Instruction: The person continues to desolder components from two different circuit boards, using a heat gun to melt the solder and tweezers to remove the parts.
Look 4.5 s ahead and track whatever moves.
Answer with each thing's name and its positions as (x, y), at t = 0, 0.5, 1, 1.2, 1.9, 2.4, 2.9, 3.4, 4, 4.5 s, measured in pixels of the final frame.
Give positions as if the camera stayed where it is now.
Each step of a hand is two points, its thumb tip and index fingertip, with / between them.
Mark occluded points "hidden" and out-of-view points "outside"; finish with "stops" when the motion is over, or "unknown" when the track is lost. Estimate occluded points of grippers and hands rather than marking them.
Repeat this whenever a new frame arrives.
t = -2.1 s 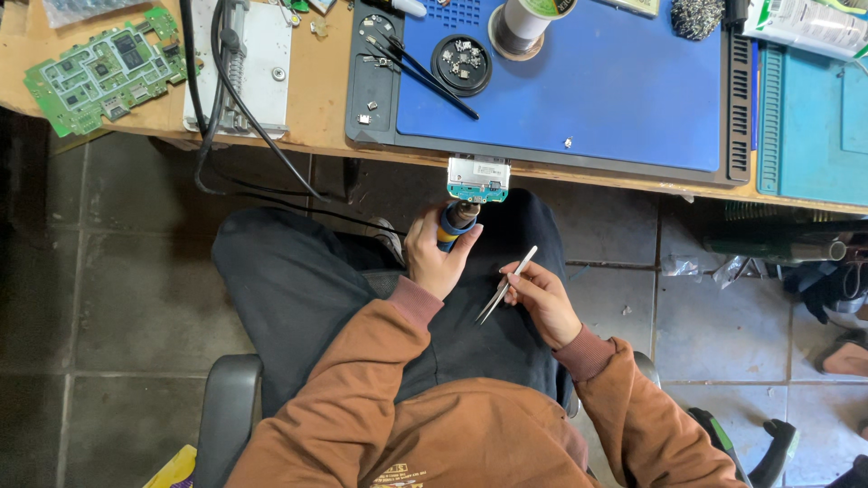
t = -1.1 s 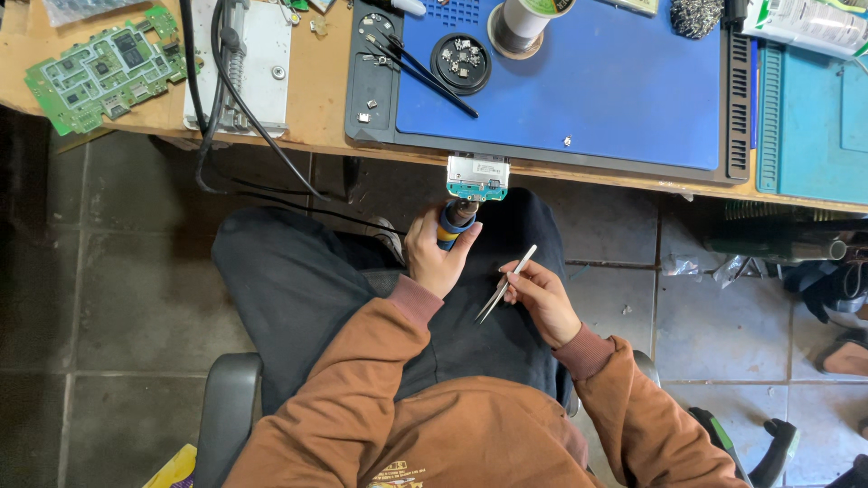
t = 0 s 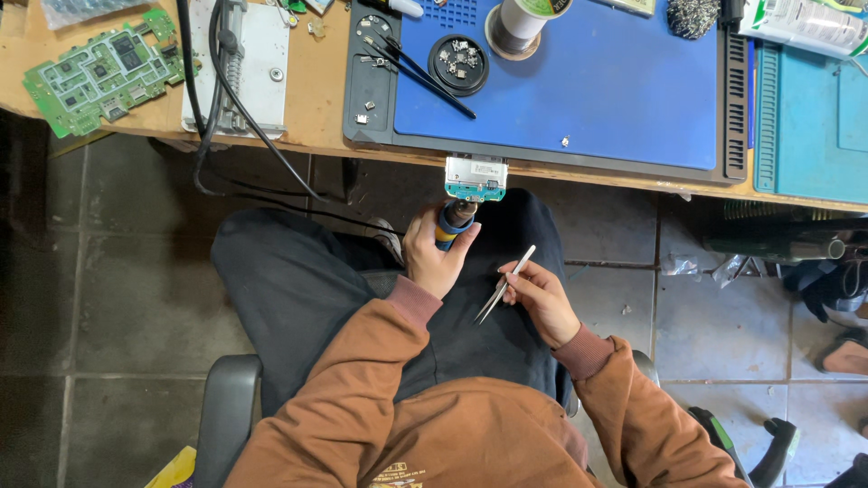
silver tweezers: (506, 283) (505, 284) (505, 284) (505, 283) (505, 283) (506, 283) (597, 257) (560, 206) (552, 204) (552, 204)
right hand: (511, 282)/(502, 277) (510, 283)/(502, 277) (511, 281)/(502, 277) (511, 282)/(502, 277) (510, 282)/(502, 276) (510, 281)/(502, 276) (610, 267)/(617, 258) (574, 219)/(600, 221) (562, 217)/(588, 220) (565, 216)/(591, 219)

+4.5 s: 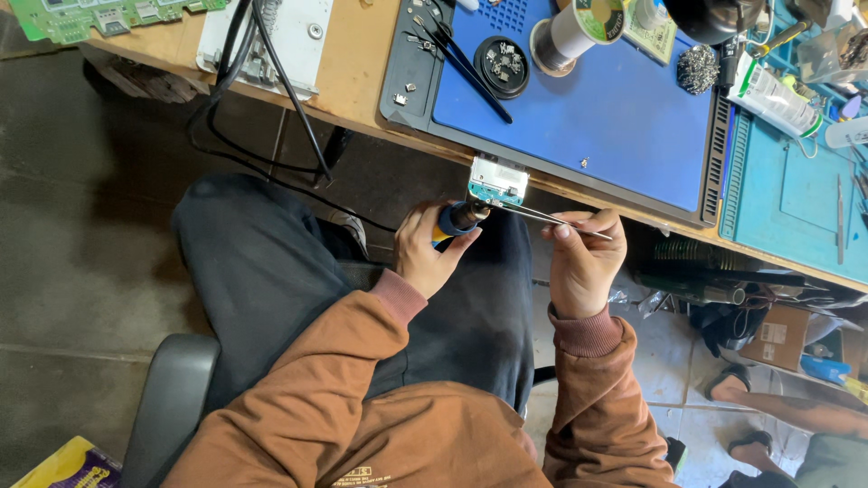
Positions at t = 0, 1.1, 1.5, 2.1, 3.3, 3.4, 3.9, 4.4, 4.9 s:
silver tweezers: (552, 220) (549, 218) (554, 220) (627, 206) (459, 171) (450, 159) (432, 152) (620, 220) (602, 252)
small metal USB connector: (492, 203) (492, 203) (492, 203) (618, 183) (430, 123) (421, 112) (406, 109) (414, 103) (414, 103)
right hand: (563, 233)/(585, 239) (562, 231)/(584, 238) (567, 232)/(590, 240) (646, 232)/(645, 243) (468, 204)/(480, 236) (459, 186)/(472, 220) (445, 176)/(457, 208) (635, 294)/(657, 319) (628, 272)/(620, 258)

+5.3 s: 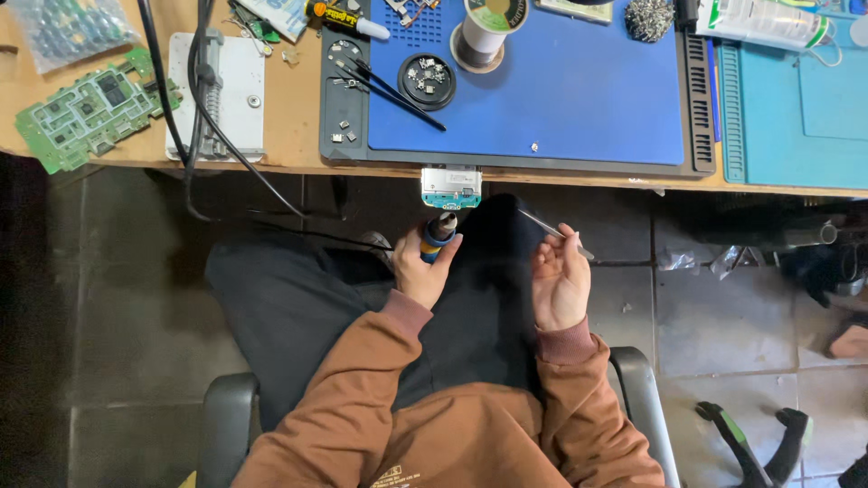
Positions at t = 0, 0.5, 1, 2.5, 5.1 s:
blue and yellow heat gun: (434, 239) (421, 234) (403, 233) (401, 230) outside
silver tweezers: (555, 233) (546, 229) (574, 229) (600, 207) hidden
left hand: (464, 245)/(430, 228) (446, 237)/(418, 225) (424, 236)/(398, 223) (422, 232)/(396, 221) outside
right hand: (577, 244)/(564, 234) (567, 257)/(565, 245) (562, 260)/(549, 245) (562, 202)/(552, 241) unknown

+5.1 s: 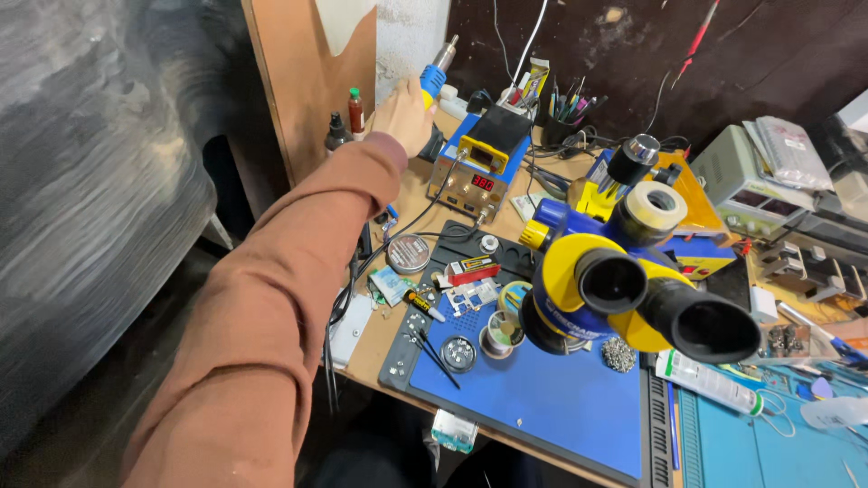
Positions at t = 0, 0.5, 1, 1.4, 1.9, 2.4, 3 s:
blue and yellow heat gun: (430, 84) (433, 123) (423, 152) (423, 152) (423, 152) hidden hidden
left hand: (440, 107)/(424, 87) (455, 135)/(431, 104) (434, 96)/(419, 104) (427, 383)/(392, 396) outside outside outside

